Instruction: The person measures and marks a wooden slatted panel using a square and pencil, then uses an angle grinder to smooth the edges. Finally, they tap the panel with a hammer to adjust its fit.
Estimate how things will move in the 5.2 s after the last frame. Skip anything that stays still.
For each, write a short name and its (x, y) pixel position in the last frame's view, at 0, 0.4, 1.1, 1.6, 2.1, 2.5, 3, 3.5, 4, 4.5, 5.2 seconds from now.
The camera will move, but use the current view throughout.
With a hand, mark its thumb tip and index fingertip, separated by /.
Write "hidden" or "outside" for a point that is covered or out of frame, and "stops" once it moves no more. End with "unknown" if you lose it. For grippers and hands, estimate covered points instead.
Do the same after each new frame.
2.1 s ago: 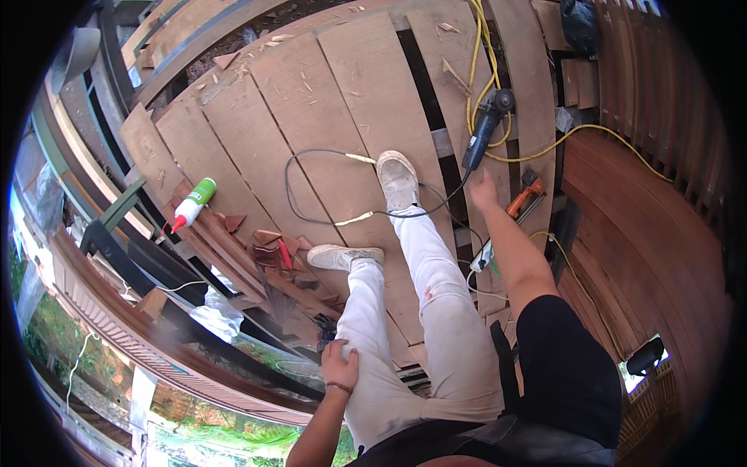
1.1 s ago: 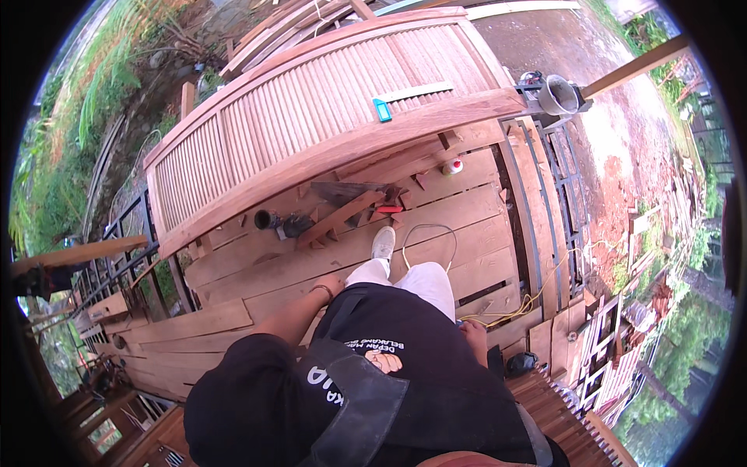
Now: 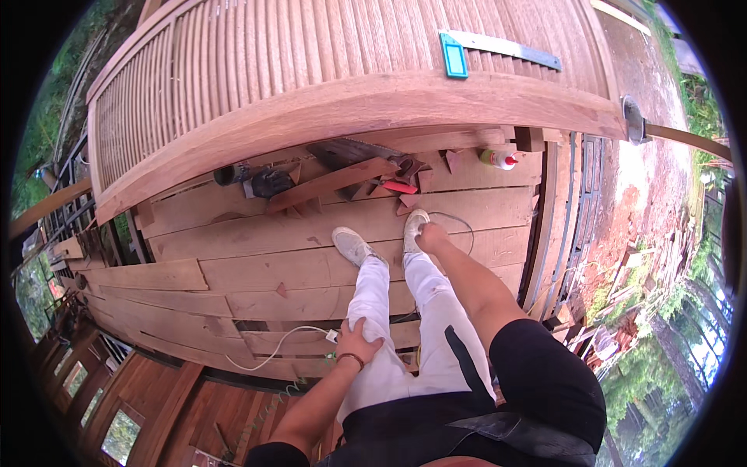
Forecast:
hand saw with brown handle: (360, 153) (358, 148) (465, 190) hidden hidden hidden hidden (251, 269) (278, 208) (199, 234) (174, 325)
left hand: (381, 339)/(362, 321) (373, 341)/(363, 326) (371, 323)/(365, 310) (333, 306)/(328, 295) (318, 300)/(313, 295) (303, 325)/(303, 322) outside unknown
right hand: (418, 238)/(420, 232) (402, 179)/(401, 170) (458, 252)/(465, 242) (431, 349)/(433, 352) (483, 301)/(485, 304) (498, 250)/(493, 246) (463, 255)/(469, 262) (299, 265)/(306, 245) (344, 235)/(353, 234) (246, 232)/(258, 223) (250, 321)/(261, 315)

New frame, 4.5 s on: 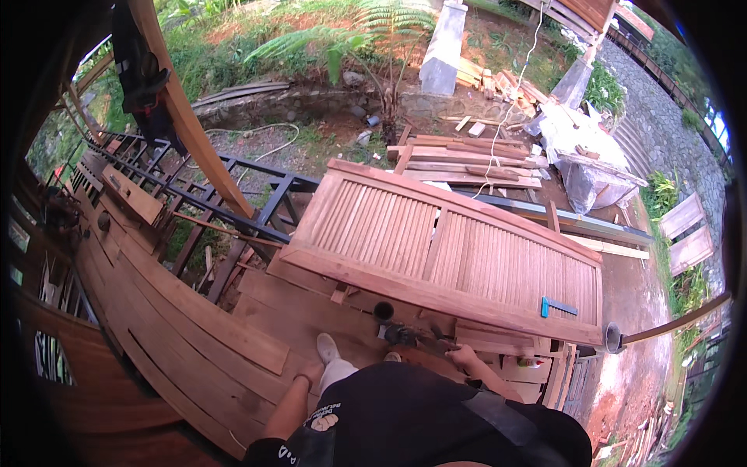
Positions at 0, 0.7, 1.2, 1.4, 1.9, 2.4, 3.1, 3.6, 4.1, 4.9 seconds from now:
hand saw with brown handle: (444, 340) (424, 388) (405, 258) (387, 218) (370, 183) (373, 164) (377, 180) (367, 181) (367, 186) (369, 187)
left hand: (323, 364)/(321, 363) (296, 358)/(295, 363) (332, 315)/(331, 316) (317, 290)/(317, 294) (293, 285)/(295, 289) (293, 289)/(295, 289) (328, 230)/(321, 225) (335, 214)/(322, 213) unknown
right hand: (445, 354)/(448, 353) (433, 400)/(435, 400) (436, 298)/(438, 298) (404, 251)/(407, 250) (385, 209)/(387, 212) (388, 190)/(390, 194) (386, 205)/(390, 208) (375, 199)/(378, 202) stops

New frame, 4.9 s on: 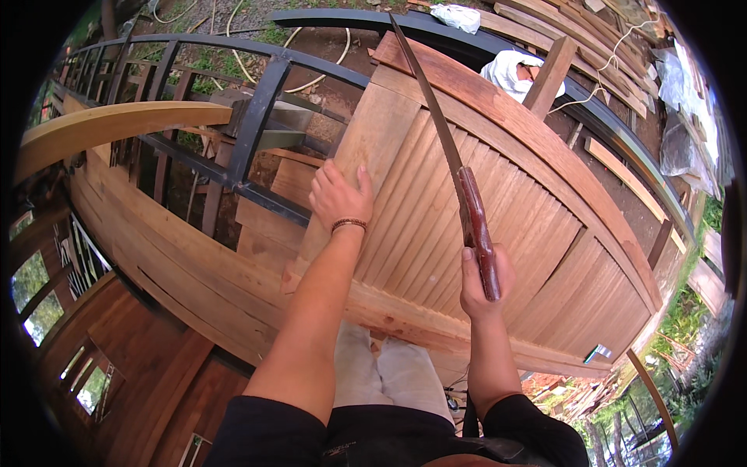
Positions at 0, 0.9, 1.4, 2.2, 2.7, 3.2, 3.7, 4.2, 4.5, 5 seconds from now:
hand saw with brown handle: (455, 161) (442, 108) (434, 98) (438, 154) (433, 155) (428, 123) (415, 51) (419, 65) (422, 71) (414, 61)
left hand: (361, 169)/(328, 162) (363, 168)/(331, 159) (362, 170)/(330, 159) (351, 173)/(320, 163) (351, 172)/(319, 163) (353, 170)/(321, 161) (348, 160)/(316, 155) (352, 155)/(319, 151) (354, 156)/(318, 147) (460, 421)/(489, 387)
right hand: (465, 242)/(473, 253) (460, 190)/(468, 200) (452, 181)/(459, 189) (453, 244)/(458, 240) (451, 255)/(457, 250) (442, 217)/(448, 213) (415, 111)/(420, 118) (416, 104)/(423, 114) (419, 111)/(424, 117) (415, 109)/(418, 113)

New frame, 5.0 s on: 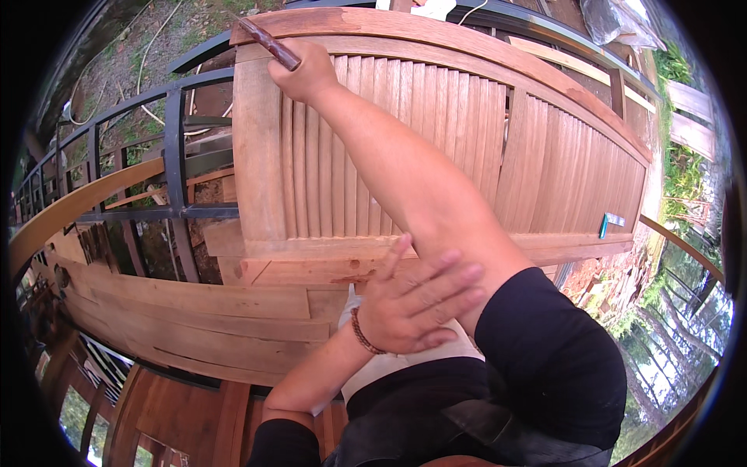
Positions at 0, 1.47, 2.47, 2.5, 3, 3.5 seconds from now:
hand saw with brown handle: (254, 30) (249, 36) (285, 77) (297, 91) (296, 92) (313, 109)
left hand: (447, 329)/(459, 271) (269, 132)/(233, 132) stops
right hand: (274, 64)/(282, 66) (292, 88)/(294, 86) (290, 98)/(289, 90) (290, 102)/(289, 93) (344, 160)/(344, 153) (367, 172)/(363, 170)

